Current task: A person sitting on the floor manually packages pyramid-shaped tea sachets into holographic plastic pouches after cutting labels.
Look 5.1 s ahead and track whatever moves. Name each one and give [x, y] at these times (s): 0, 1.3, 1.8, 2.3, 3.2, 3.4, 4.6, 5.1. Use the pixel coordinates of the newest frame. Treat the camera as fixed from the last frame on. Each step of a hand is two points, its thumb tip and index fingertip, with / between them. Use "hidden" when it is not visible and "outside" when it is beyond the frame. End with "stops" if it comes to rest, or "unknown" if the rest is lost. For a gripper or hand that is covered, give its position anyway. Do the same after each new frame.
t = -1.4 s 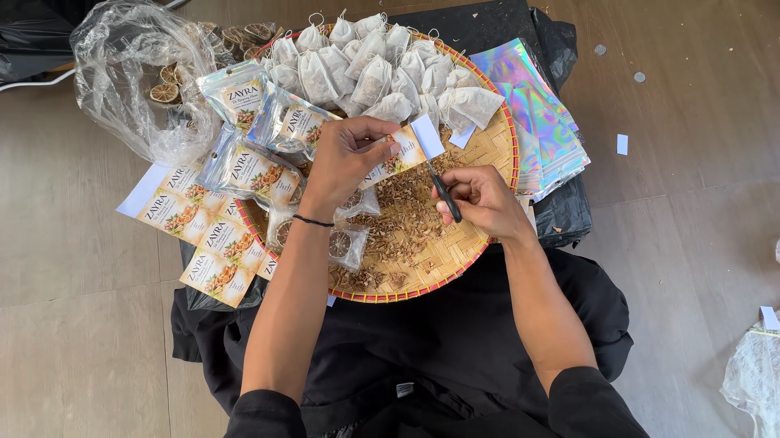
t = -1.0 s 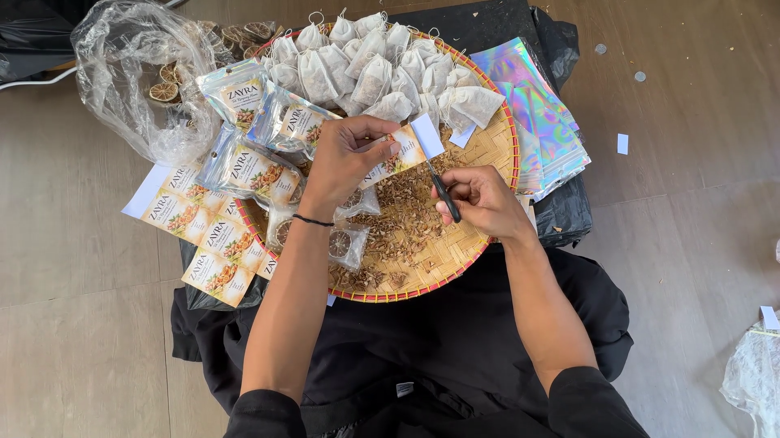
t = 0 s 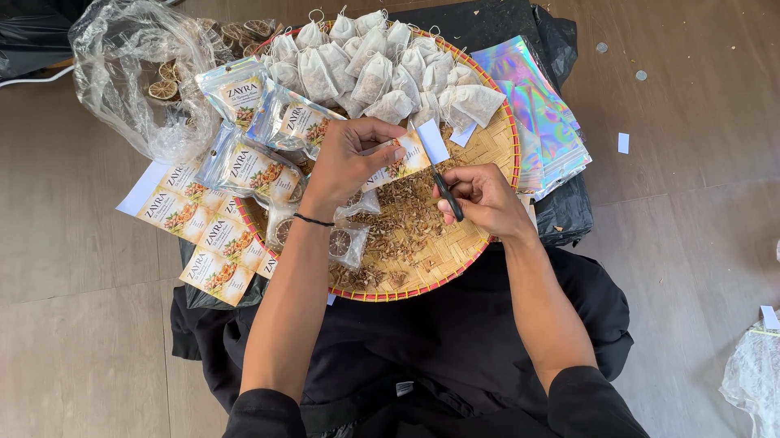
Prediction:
black and red scissors: [439, 180] [441, 177] [462, 152] [476, 143] [459, 154] [456, 157] [446, 161] [441, 179]
Zayra paper label: [400, 157] [401, 160] [407, 194] [416, 162] [400, 187] [401, 190] [397, 167] [391, 149]
left hand: [403, 153]/[404, 133] [405, 154]/[404, 133] [418, 190]/[426, 165] [397, 157]/[402, 122] [410, 176]/[420, 135] [414, 182]/[426, 141] [399, 151]/[406, 140] [393, 138]/[393, 123]
right hand: [438, 207]/[436, 200] [439, 202]/[438, 196] [437, 183]/[444, 161] [450, 168]/[461, 148] [437, 183]/[444, 160] [435, 187]/[443, 163] [432, 193]/[433, 173] [440, 206]/[441, 196]

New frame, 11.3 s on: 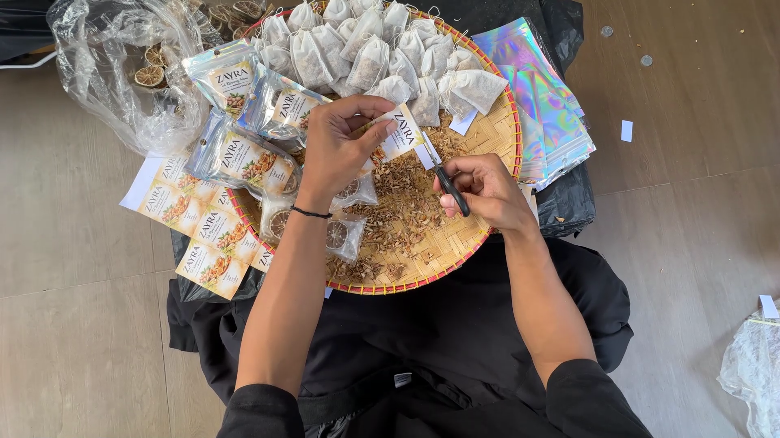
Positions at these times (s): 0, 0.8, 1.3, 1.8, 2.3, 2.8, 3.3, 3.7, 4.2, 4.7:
black and red scissors: [441, 175] [441, 175] [442, 175] [441, 174] [441, 174] [445, 171] [450, 147] [442, 141] [434, 146] [452, 155]
Zayra paper label: [392, 134] [392, 134] [392, 134] [392, 135] [392, 135] [394, 134] [381, 128] [379, 132] [379, 146] [392, 150]
left hand: [394, 122]/[392, 105] [394, 122]/[392, 105] [393, 124]/[392, 104] [393, 122]/[392, 104] [393, 123]/[392, 105] [394, 121]/[391, 104] [381, 115]/[368, 81] [369, 118]/[391, 100] [388, 135]/[402, 127] [393, 135]/[389, 138]
right hand: [440, 203]/[441, 196] [438, 204]/[439, 195] [439, 204]/[440, 195] [438, 204]/[440, 195] [436, 205]/[438, 197] [443, 200]/[443, 190] [440, 174]/[453, 151] [441, 164]/[452, 143] [467, 167]/[459, 160] [519, 152]/[501, 140]

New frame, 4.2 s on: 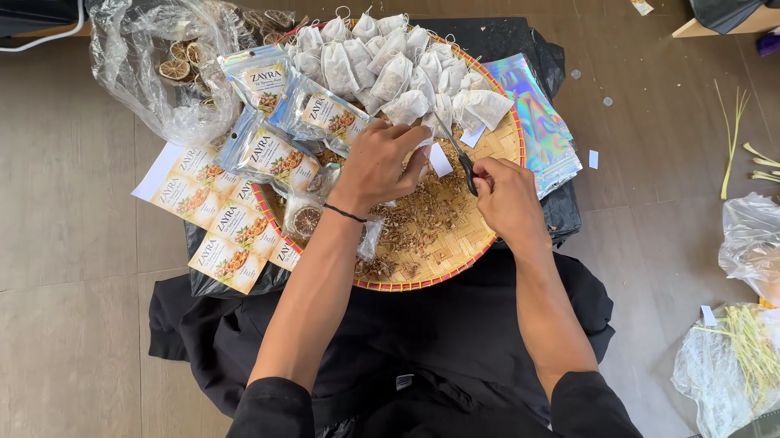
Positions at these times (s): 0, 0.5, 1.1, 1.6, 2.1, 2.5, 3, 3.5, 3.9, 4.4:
black and red scissors: [462, 157] [487, 161] stops
Zayra paper label: [418, 152] [430, 156] [444, 161] [444, 161] [444, 161] [444, 161] [444, 161] hidden hidden hidden
holographic plastic pouch: [531, 140] [531, 140] [537, 143] [538, 137] [566, 143] [569, 126] [446, 181] [437, 165] [451, 158] [441, 158]
left hand: [418, 145]/[431, 138] [420, 146]/[415, 149] [423, 149]/[414, 156] [428, 146]/[425, 150] [446, 140]/[444, 146] [477, 164]/[472, 141] [395, 180]/[388, 185] [462, 206]/[467, 205] [480, 212]/[479, 199] [472, 201]/[467, 203]
right hand: [480, 180]/[474, 173] [530, 168]/[515, 157] [532, 173]/[544, 150] [528, 177]/[538, 160] [588, 162]/[587, 145] [608, 155]/[608, 145] [492, 181]/[495, 147] [469, 177]/[485, 165] [466, 193]/[469, 179] [460, 209]/[459, 187]

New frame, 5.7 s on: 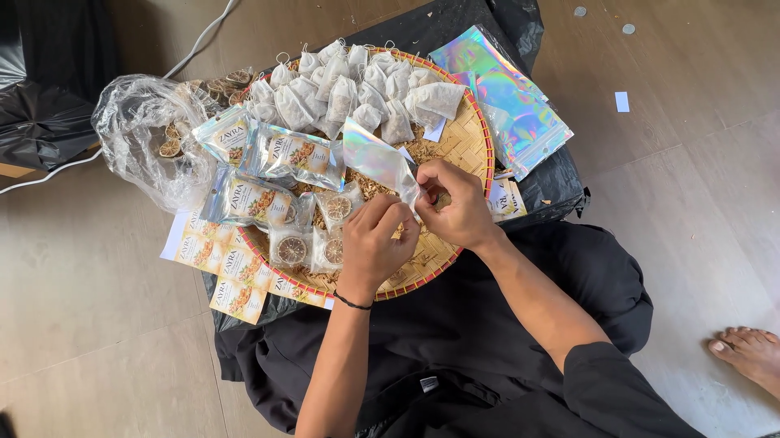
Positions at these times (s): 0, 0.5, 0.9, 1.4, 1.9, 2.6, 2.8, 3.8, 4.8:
holographic plastic pouch: [379, 164] [385, 176] [398, 179] [396, 183] [388, 179] [386, 186] [384, 185] [383, 171] [373, 174]
left hand: [403, 210]/[409, 215] [414, 218]/[423, 155] [406, 200]/[418, 144] [406, 203]/[411, 146] [376, 195]/[369, 133] [352, 195]/[360, 156] [348, 197]/[357, 157] [324, 162]/[326, 169] [356, 189]/[333, 158]
right hand: [419, 190]/[418, 182] [419, 188]/[428, 179] [432, 177]/[449, 184] [417, 192]/[408, 195] [414, 193]/[416, 183] [410, 199]/[406, 186] [402, 202]/[401, 183] [398, 197]/[402, 173] [395, 199]/[398, 164]

